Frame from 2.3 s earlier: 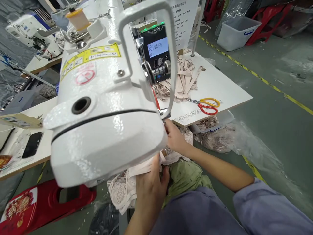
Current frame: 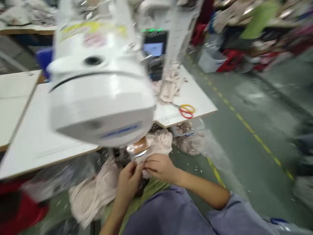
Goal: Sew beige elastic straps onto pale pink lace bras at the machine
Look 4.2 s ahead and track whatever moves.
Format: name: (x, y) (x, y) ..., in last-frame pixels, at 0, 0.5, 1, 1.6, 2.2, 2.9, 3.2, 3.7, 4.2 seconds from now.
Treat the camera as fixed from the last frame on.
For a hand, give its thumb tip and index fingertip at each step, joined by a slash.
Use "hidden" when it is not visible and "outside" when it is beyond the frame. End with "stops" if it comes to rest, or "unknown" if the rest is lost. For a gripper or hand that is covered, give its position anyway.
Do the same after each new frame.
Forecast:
red and yellow scissors: (185, 110) (186, 109) (194, 153) (159, 177) (158, 181) (177, 141) hidden hidden hidden
pale pink lace bra: (152, 149) (156, 150) (161, 152) (144, 157) (140, 158) (137, 160) (136, 164) (145, 166) (132, 159)
right hand: (146, 166)/(144, 166) (188, 112)/(185, 107) (191, 154)/(187, 144) (163, 178)/(156, 172) (160, 185)/(153, 174) (172, 143)/(171, 137) (153, 160)/(149, 153) (154, 154)/(154, 158) (144, 147)/(143, 148)

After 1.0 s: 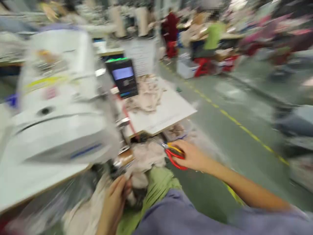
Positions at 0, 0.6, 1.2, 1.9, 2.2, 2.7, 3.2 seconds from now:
red and yellow scissors: (173, 154) (144, 185) (144, 189) (159, 146) hidden hidden hidden
pale pink lace bra: (144, 160) (127, 169) (124, 170) (120, 173) (119, 177) (129, 177) (113, 173)
left hand: (130, 174)/(131, 178) (122, 184)/(123, 192) (118, 181)/(121, 191) (111, 183)/(115, 191) (125, 186)/(129, 191) (122, 200)/(137, 171) (127, 206)/(114, 172)
right hand: (171, 156)/(166, 147) (148, 185)/(142, 180) (147, 193)/(139, 184) (153, 149)/(153, 144) (136, 170)/(132, 163) (135, 163)/(137, 168) (124, 159)/(124, 160)

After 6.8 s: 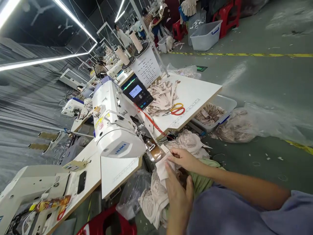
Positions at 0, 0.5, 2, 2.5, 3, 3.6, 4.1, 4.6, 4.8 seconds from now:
pale pink lace bra: (169, 163) (179, 182) (174, 153) (158, 197) stops
pale pink lace bra: hidden hidden hidden hidden (178, 198) (183, 167) (185, 171) (187, 174) (177, 175)
left hand: (184, 177)/(163, 163) (173, 213)/(173, 198) (146, 178)/(146, 169) (141, 207)/(141, 210) (164, 182)/(170, 189) (171, 162)/(176, 172) (173, 163)/(176, 171) (173, 166)/(177, 166) (163, 170)/(169, 165)
right hand: (167, 158)/(172, 160) (175, 203)/(183, 206) unknown

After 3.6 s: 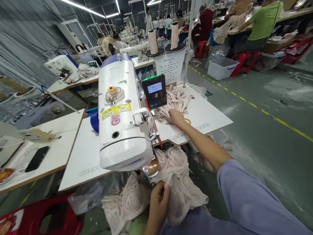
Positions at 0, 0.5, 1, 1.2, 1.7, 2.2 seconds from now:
pale pink lace bra: (180, 195) (180, 199) (181, 203) (172, 203) (178, 200) (166, 178)
beige elastic strap: hidden hidden hidden (173, 120) (171, 174) (155, 171)
left hand: (169, 184)/(167, 194) (169, 185)/(168, 193) (168, 187)/(170, 187) (158, 190)/(165, 185) (174, 188)/(182, 201) (151, 173)/(153, 164)
right hand: (167, 117)/(168, 116) (173, 121)/(173, 121) (167, 119)/(166, 120) (171, 121)/(168, 125) (170, 161)/(167, 159) (156, 156)/(157, 157)

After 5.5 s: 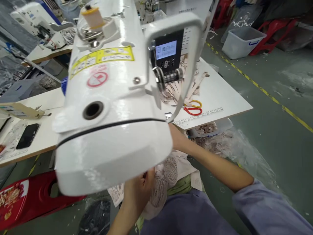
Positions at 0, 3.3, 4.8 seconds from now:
pale pink lace bra: (169, 176) (168, 174) (176, 205)
left hand: (152, 162)/(157, 157) (146, 155)/(143, 165) (173, 185)/(171, 193)
right hand: (153, 136)/(155, 136) (152, 132)/(152, 132) (166, 177)/(169, 177)

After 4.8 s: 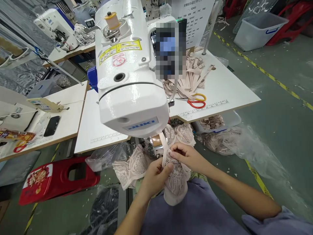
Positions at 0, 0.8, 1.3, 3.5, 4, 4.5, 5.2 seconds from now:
red and yellow scissors: (195, 101) (198, 111) (186, 173) (201, 95) stops
pale pink lace bra: (176, 178) (169, 177) (166, 182) hidden hidden (177, 169) (172, 175)
beige elastic strap: (165, 149) (153, 155) (152, 156) hidden (239, 141) (207, 139) (169, 164)
left hand: (173, 161)/(172, 170) (155, 160)/(157, 167) (157, 159)/(162, 161) unknown
right hand: (168, 156)/(171, 157) (198, 111)/(199, 107) (189, 176)/(183, 168) unknown

